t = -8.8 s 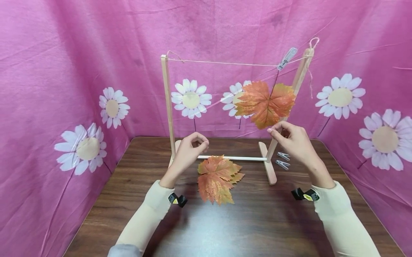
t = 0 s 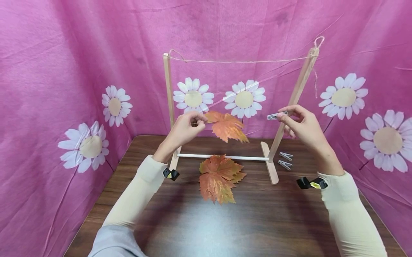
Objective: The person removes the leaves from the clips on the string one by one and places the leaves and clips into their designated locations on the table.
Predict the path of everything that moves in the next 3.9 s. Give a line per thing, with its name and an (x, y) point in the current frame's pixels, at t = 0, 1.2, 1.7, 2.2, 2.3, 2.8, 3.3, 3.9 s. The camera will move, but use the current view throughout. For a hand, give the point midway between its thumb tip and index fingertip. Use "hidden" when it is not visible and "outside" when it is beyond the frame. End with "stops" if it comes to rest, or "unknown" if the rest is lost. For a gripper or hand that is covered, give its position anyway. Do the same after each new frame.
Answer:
orange maple leaf: (226, 126) (228, 145) (227, 155) (225, 165) (225, 167) (223, 177) (222, 179) (220, 180)
gray clothespin: (277, 116) (279, 139) (282, 152) (285, 161) (285, 163) (284, 169) stops
left hand: (207, 122) (208, 144) (207, 153) (206, 163) (206, 165) (206, 174) (203, 179) (201, 185)
right hand: (284, 113) (288, 142) (289, 154) (291, 163) (291, 165) (290, 172) (290, 174) (291, 176)

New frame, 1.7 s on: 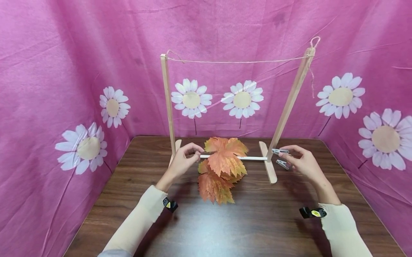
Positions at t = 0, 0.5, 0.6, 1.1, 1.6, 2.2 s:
orange maple leaf: (225, 156) (223, 165) (223, 168) (222, 177) (221, 179) (219, 180)
gray clothespin: (280, 151) (283, 161) (283, 163) (283, 169) stops
left hand: (205, 154) (204, 163) (205, 165) (205, 175) (202, 180) (200, 186)
right hand: (287, 154) (290, 163) (290, 165) (288, 171) (288, 173) (290, 175)

